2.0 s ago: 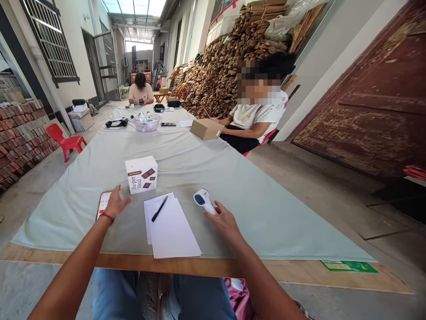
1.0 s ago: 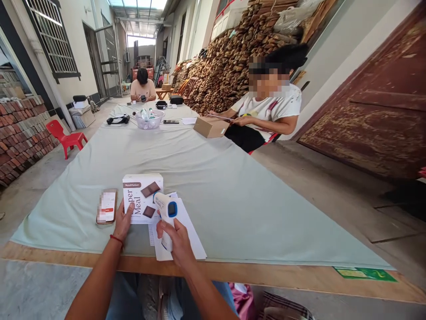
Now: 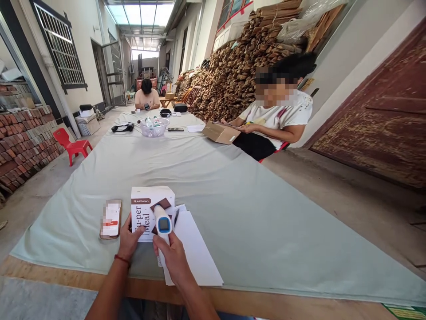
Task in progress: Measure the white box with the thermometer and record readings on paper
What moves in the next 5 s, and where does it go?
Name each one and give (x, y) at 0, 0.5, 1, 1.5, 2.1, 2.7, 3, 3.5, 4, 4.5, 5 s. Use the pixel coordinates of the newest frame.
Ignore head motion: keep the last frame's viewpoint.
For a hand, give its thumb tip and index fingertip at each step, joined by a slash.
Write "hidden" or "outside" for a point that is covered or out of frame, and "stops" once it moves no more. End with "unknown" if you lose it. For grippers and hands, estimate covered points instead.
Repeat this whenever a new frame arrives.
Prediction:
white Super Meal box: (150, 212) (150, 212) (150, 213) (149, 214) (152, 213) (154, 213) (154, 212) (154, 212) (154, 212) (155, 186) (154, 187)
white and blue infrared thermometer: (163, 227) (163, 227) (162, 226) (163, 225) (166, 227) (168, 228) (168, 227) (167, 227) (174, 234) (224, 255) (227, 268)
left hand: (144, 226)/(138, 214) (145, 226)/(139, 214) (144, 226)/(138, 214) (143, 226)/(138, 215) (146, 227)/(140, 216) (147, 227)/(140, 214) (147, 226)/(140, 213) (147, 225)/(140, 212) (145, 224)/(140, 214) (150, 194)/(144, 190) (146, 205)/(139, 198)
right hand: (153, 234)/(155, 238) (152, 236)/(153, 234) (152, 233)/(154, 236) (153, 229)/(155, 234) (155, 232)/(157, 235) (158, 233)/(161, 240) (157, 232)/(159, 239) (157, 232)/(159, 236) (166, 237)/(164, 243) (212, 263)/(196, 255) (216, 278)/(201, 274)

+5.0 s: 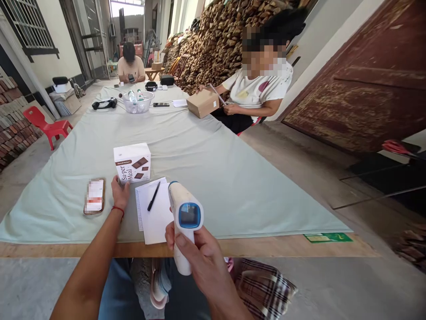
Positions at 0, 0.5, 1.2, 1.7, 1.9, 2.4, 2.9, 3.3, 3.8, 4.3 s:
white and blue infrared thermometer: (186, 222) (188, 234) (189, 195) (197, 198) stops
black pen: (154, 196) (154, 196) (154, 196) (154, 196) (148, 209) (158, 200) (179, 206) (184, 206) (163, 203) (151, 198)
stack of white paper: (155, 212) (155, 214) (150, 222) (147, 219) (147, 219) (151, 222) (155, 225) (164, 231) (158, 222) (158, 222)
left hand: (128, 182)/(121, 177) (141, 192)/(141, 188) (130, 194)/(133, 190) (129, 196)/(128, 188) (128, 196)/(129, 189) (131, 197)/(134, 192) (132, 195)/(137, 194) (143, 202)/(140, 192) (141, 195)/(141, 192) (139, 204)/(139, 197)
right hand: (176, 232)/(167, 231) (178, 243)/(170, 237) (187, 202)/(194, 192) (176, 202)/(171, 196) (167, 206)/(155, 202) (166, 202)/(164, 202) (181, 195)/(178, 187) (180, 192)/(179, 185) (155, 195)/(153, 194) (146, 197)/(147, 196)

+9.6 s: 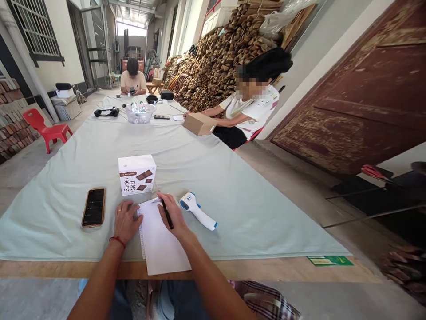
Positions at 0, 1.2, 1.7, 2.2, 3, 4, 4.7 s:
white Super Meal box: (137, 175) (137, 175) (137, 174) (137, 172) (141, 185) stops
white and blue infrared thermometer: (198, 211) (182, 195) (160, 208) (168, 217) (156, 210) (151, 211) (151, 211)
black pen: (166, 211) hidden (183, 212) stops
right hand: (161, 204)/(156, 194) (177, 204)/(181, 194) (154, 215)/(156, 220) (162, 224)/(164, 229) (149, 216)/(151, 224) (144, 216)/(146, 222) (143, 217)/(144, 221)

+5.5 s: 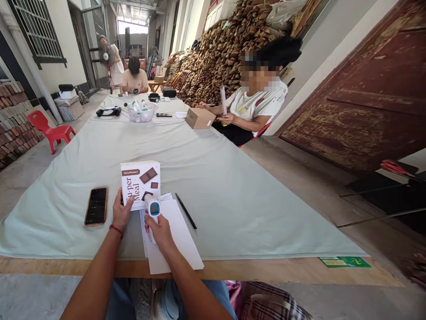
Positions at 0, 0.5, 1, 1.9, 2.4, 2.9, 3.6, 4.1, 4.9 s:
white Super Meal box: (140, 185) (140, 185) (140, 185) (143, 186) (141, 172) (139, 171) stops
white and blue infrared thermometer: (152, 210) (152, 210) (154, 212) (199, 199) (210, 204) (218, 215) stops
black pen: (186, 211) (186, 211) (186, 211) (186, 211) (186, 211) (183, 203) (193, 202) (201, 220) (199, 222)
left hand: (132, 196)/(125, 187) (133, 197)/(125, 187) (132, 197)/(124, 186) (134, 197)/(126, 187) (133, 184)/(123, 177) unknown
right hand: (145, 216)/(145, 219) (146, 216)/(145, 218) (148, 217)/(148, 223) (192, 207)/(196, 198) (209, 211)/(213, 205) (184, 209)/(182, 205) (192, 206)/(186, 198) (192, 214)/(191, 212) (180, 212)/(179, 212)

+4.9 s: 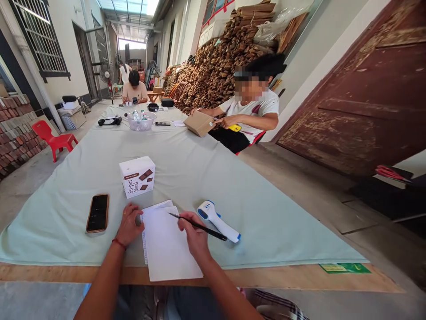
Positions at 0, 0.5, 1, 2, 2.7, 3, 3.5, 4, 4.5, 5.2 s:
black pen: (198, 226) (162, 211) (161, 213) stops
right hand: (180, 217)/(179, 218) (148, 212)/(150, 212) (150, 215)/(151, 214) (152, 217)/(153, 218) stops

